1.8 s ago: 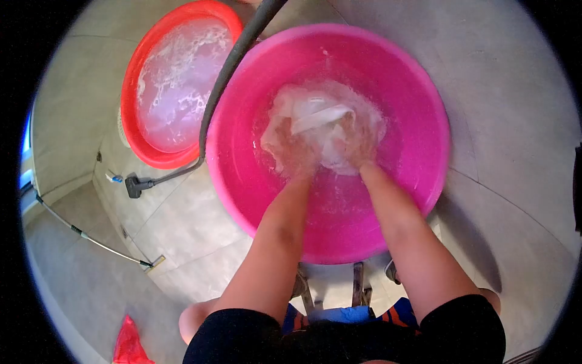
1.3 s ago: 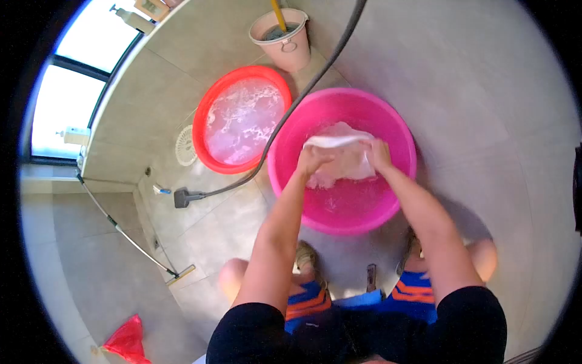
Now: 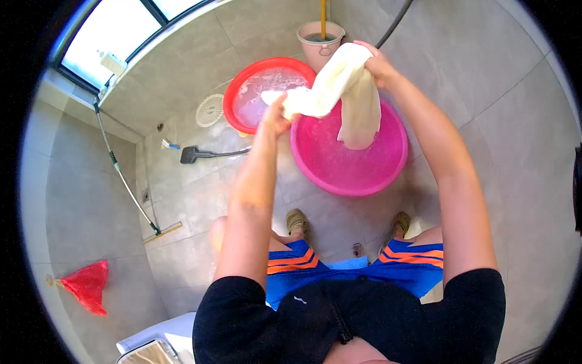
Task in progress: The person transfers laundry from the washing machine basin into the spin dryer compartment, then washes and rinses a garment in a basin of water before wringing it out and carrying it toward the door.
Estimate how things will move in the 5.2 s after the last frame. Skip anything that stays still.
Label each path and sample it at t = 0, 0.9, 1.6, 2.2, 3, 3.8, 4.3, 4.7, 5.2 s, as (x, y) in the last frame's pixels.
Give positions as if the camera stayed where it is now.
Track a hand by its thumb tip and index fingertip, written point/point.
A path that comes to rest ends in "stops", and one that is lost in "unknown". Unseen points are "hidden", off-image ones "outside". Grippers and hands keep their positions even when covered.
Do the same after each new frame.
white shirt: (338, 84) (377, 123) (361, 113) (353, 110) (363, 113) (357, 121) (369, 110) (353, 138) (371, 125)
left hand: (285, 94)/(293, 94) (338, 121)/(345, 116) (381, 138)/(381, 135) (348, 131)/(364, 126) (369, 126)/(365, 124) (391, 144)/(400, 135) (359, 117)/(375, 115) (352, 122)/(368, 122) (349, 123)/(350, 120)
right hand: (355, 60)/(352, 43) (410, 107)/(407, 111) (354, 93)/(364, 94) (354, 111)/(354, 89) (372, 105)/(372, 112) (350, 111)/(349, 106) (361, 110)/(356, 96) (345, 153)/(339, 147) (375, 124)/(383, 111)

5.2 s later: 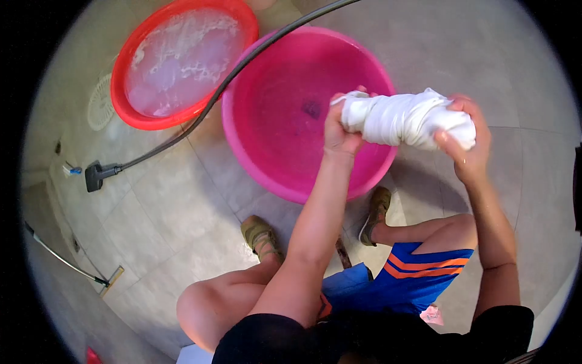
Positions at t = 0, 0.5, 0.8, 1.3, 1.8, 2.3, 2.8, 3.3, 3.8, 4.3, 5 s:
white shirt: (406, 119) (458, 113) (466, 129) (423, 122) (438, 133) (399, 108) (388, 120) (439, 128) (520, 152) (511, 19) hidden
left hand: (345, 100)/(344, 93) (479, 172)/(492, 171) (470, 201)/(479, 200) (431, 188)/(435, 181) (449, 202)/(449, 193) (405, 164)/(400, 158) (393, 163)/(391, 154) (428, 206)/(433, 203) (431, 135)/(308, 95) unknown
right hand: (436, 133)/(450, 109) (442, 74)/(430, 74) (458, 79)/(455, 82) (425, 75)/(421, 73) (436, 95)/(440, 91) (440, 64)/(442, 74) (427, 77)/(435, 90) (454, 98)/(439, 76) unknown

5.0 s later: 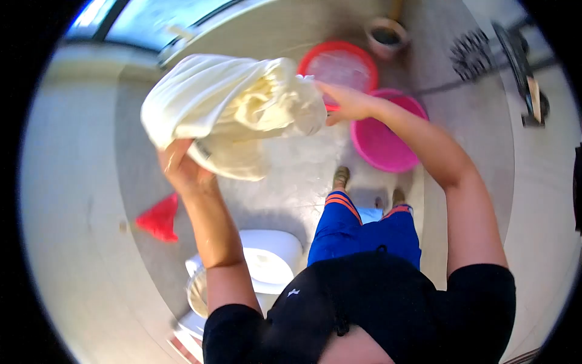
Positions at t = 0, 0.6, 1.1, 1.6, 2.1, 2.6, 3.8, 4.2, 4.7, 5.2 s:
white shirt: (232, 105) (305, 358) (346, 349) outside outside outside outside outside outside outside
left hand: (183, 139)/(174, 105) outside outside outside outside outside outside outside outside outside
right hand: (330, 125)/(309, 82) (349, 246)/(313, 256) (331, 292)/(288, 296) outside outside outside outside outside outside outside

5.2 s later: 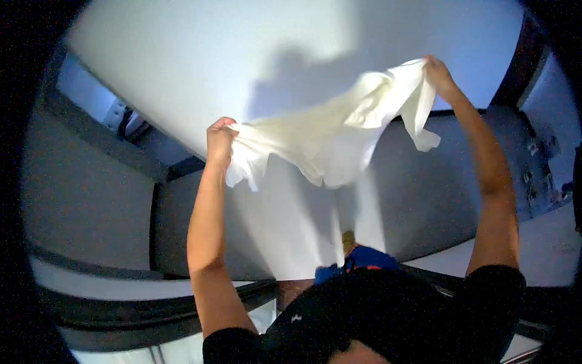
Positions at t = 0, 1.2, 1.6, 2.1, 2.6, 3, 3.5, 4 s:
white shirt: (327, 132) (469, 351) (529, 209) (557, 190) (563, 182) (567, 147) (567, 159) (557, 128)
left hand: (235, 132)/(237, 124) (520, 331)/(518, 330) (541, 177)/(546, 174) (556, 158)/(556, 158) (569, 172)/(568, 172) (561, 146)/(558, 148) (569, 149)/(568, 152) (558, 126)/(557, 125)
right hand: (421, 62)/(413, 58) outside (549, 227)/(550, 223) (570, 203)/(573, 205) (563, 179)/(565, 180) unknown

